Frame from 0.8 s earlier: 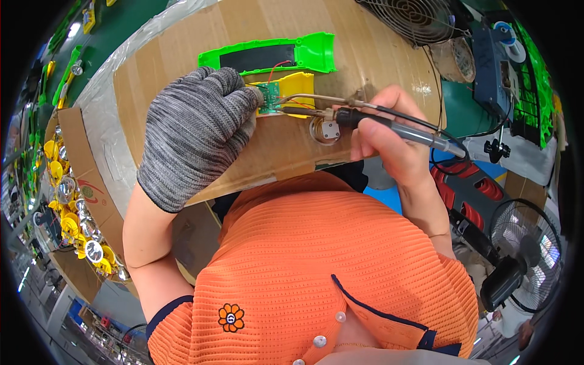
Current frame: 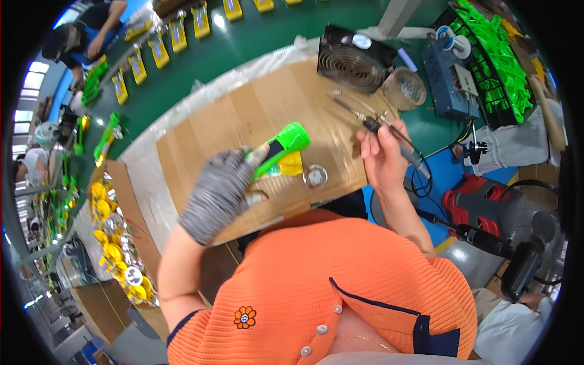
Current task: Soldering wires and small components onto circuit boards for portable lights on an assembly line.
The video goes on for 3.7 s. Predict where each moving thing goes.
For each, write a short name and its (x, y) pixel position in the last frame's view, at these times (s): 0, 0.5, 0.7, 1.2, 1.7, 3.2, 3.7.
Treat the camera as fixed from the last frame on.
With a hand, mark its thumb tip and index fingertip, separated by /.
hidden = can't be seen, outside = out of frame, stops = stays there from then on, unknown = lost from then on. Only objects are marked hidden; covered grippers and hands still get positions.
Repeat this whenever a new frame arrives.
soldering iron: (383, 133) (374, 134) (365, 129) (389, 136) (380, 119) (386, 137) (385, 120)
green and yellow portable light assembly: (278, 153) (183, 62) (161, 82) stops
left hand: (258, 189)/(261, 147) (167, 72)/(167, 50) (111, 26)/outside unknown
right hand: (383, 129)/(386, 128) (357, 125)/(359, 125) (359, 125)/(362, 125) (375, 123)/(380, 127) (378, 113)/(381, 122) (368, 123)/(374, 124) (383, 117)/(385, 121)

